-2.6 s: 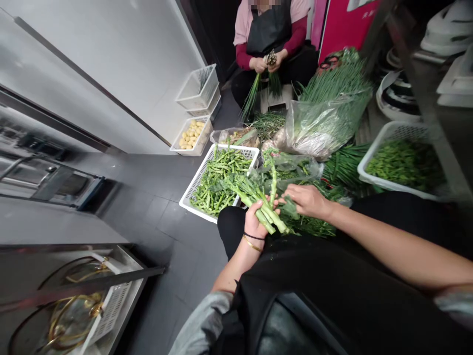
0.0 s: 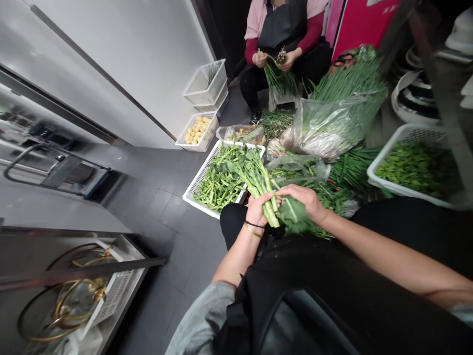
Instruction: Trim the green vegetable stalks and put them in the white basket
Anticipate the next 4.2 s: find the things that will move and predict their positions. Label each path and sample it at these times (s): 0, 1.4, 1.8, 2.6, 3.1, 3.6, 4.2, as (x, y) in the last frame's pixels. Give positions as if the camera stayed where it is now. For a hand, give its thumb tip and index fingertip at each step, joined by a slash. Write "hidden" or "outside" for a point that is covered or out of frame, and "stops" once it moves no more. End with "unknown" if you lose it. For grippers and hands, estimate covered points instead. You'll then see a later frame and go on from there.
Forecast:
bunch of leafy green stalks: (259, 187) (266, 186) (268, 197) (258, 194) (267, 200) (267, 198) (270, 191)
left hand: (277, 195)/(274, 195) (283, 205)/(272, 198) (280, 207)/(277, 199) (274, 206)/(268, 196) (279, 213)/(277, 201) (275, 212)/(276, 200) (280, 210)/(280, 201)
right hand: (283, 195)/(280, 194) (303, 210)/(302, 203) (289, 169)/(291, 184) (302, 224)/(301, 219) (281, 180)/(289, 191) (283, 181)/(285, 188) (286, 185)/(294, 194)

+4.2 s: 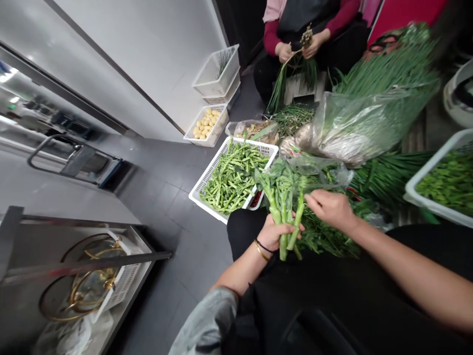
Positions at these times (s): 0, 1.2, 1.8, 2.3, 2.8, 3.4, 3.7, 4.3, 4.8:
bunch of leafy green stalks: (285, 205) (288, 207) (268, 224) (278, 216) (288, 216) (280, 212) (265, 210) (276, 213) (278, 218)
left hand: (296, 229)/(295, 216) (303, 226)/(296, 213) (276, 225)/(275, 216) (290, 224)/(290, 220) (296, 221)/(297, 217) (292, 214)/(283, 209) (282, 212)/(273, 208) (291, 218)/(282, 212) (293, 220)/(287, 216)
right hand: (304, 199)/(312, 209) (301, 210)/(306, 210) (299, 213)/(308, 207) (298, 209)/(303, 209) (311, 192)/(318, 197) (298, 196)/(304, 203) (318, 243)/(317, 234) (301, 228)/(318, 228) (307, 227)/(311, 227)

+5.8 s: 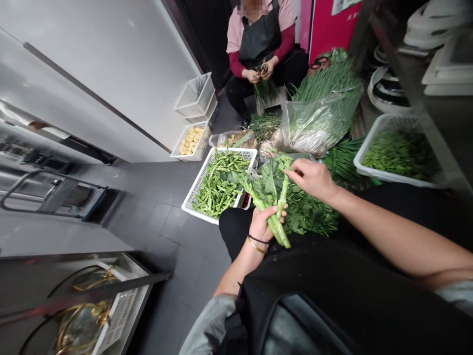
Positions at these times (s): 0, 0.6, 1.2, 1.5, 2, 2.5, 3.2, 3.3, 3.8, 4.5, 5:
bunch of leafy green stalks: (269, 204) (268, 198) (273, 203) (267, 205) (210, 184) (254, 191) (254, 197) (256, 192) (256, 202) (269, 202) (240, 196)
left hand: (281, 209)/(282, 207) (282, 206)/(274, 203) (277, 212)/(282, 215) (279, 206)/(281, 205) (224, 186)/(220, 184) (265, 197)/(263, 187) (270, 195)/(267, 194) (271, 191)/(268, 193) (264, 193)/(262, 195) (276, 197)/(281, 202) (242, 184)/(245, 187)
right hand: (285, 171)/(294, 176) (286, 173)/(293, 173) (289, 175)/(293, 175) (285, 173)/(288, 173) (363, 133)/(386, 137) (260, 188)/(266, 189) unknown

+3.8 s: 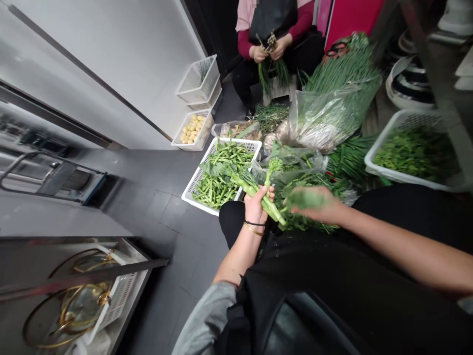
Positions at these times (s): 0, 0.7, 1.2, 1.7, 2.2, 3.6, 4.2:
bunch of leafy green stalks: (260, 195) (274, 196) (243, 188) (188, 183) (271, 192) stops
left hand: (270, 186)/(266, 188) (281, 191)/(287, 196) (246, 176)/(248, 179) (201, 180)/(199, 182) (283, 192)/(288, 189) (276, 192)/(271, 193) (283, 197)/(278, 197)
right hand: (287, 199)/(289, 200) (290, 177)/(289, 174) (296, 206)/(302, 211) (322, 219)/(320, 214) (282, 162)/(290, 168) (303, 212)/(293, 194) (307, 211)/(297, 199)

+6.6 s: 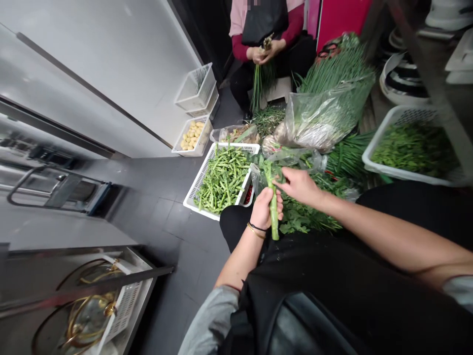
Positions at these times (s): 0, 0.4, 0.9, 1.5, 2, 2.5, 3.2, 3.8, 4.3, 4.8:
bunch of leafy green stalks: (272, 195) (274, 200) (270, 201) (274, 206) (277, 210) (283, 209) (276, 204) (274, 212) (232, 192) hidden
clear plastic bag of greens: (292, 162) (292, 162) (292, 162) (292, 162) (292, 162) (292, 162) (292, 162) (292, 162) (292, 162) (282, 155)
left hand: (272, 188)/(276, 193) (267, 190)/(281, 204) (263, 185)/(274, 193) (271, 192)/(280, 200) (272, 195)/(282, 206) (277, 193)/(289, 202) (269, 186)/(275, 195) (269, 192)/(282, 202) (227, 179)/(233, 182) (251, 171)/(248, 161)
right hand: (272, 187)/(281, 190) (272, 185)/(282, 192) (287, 204)/(289, 206) (285, 186)/(287, 191) (281, 188)/(280, 192) (285, 189)/(291, 192) (273, 194)/(277, 193) (270, 179)/(276, 181) (304, 187)/(309, 187) (318, 160)/(319, 158)

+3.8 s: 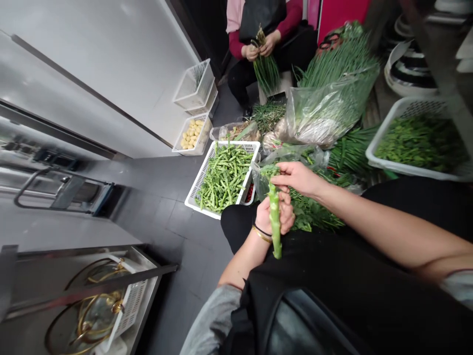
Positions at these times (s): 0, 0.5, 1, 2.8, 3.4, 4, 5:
bunch of leafy green stalks: (274, 211) (232, 191) hidden hidden hidden hidden hidden
clear plastic bag of greens: (293, 158) (293, 158) (282, 151) (268, 136) (289, 164) stops
bunch of leafy green stalks: hidden hidden hidden hidden (289, 169) (267, 177) (269, 194)
left hand: (269, 190)/(282, 201) (227, 178)/(232, 181) (251, 169)/(247, 159) (269, 171)/(265, 170) (288, 169)/(294, 162) (277, 187)/(275, 178) (277, 200)/(279, 196)
right hand: (270, 178)/(276, 180) (305, 185)/(310, 185) (319, 156)/(320, 154) unknown

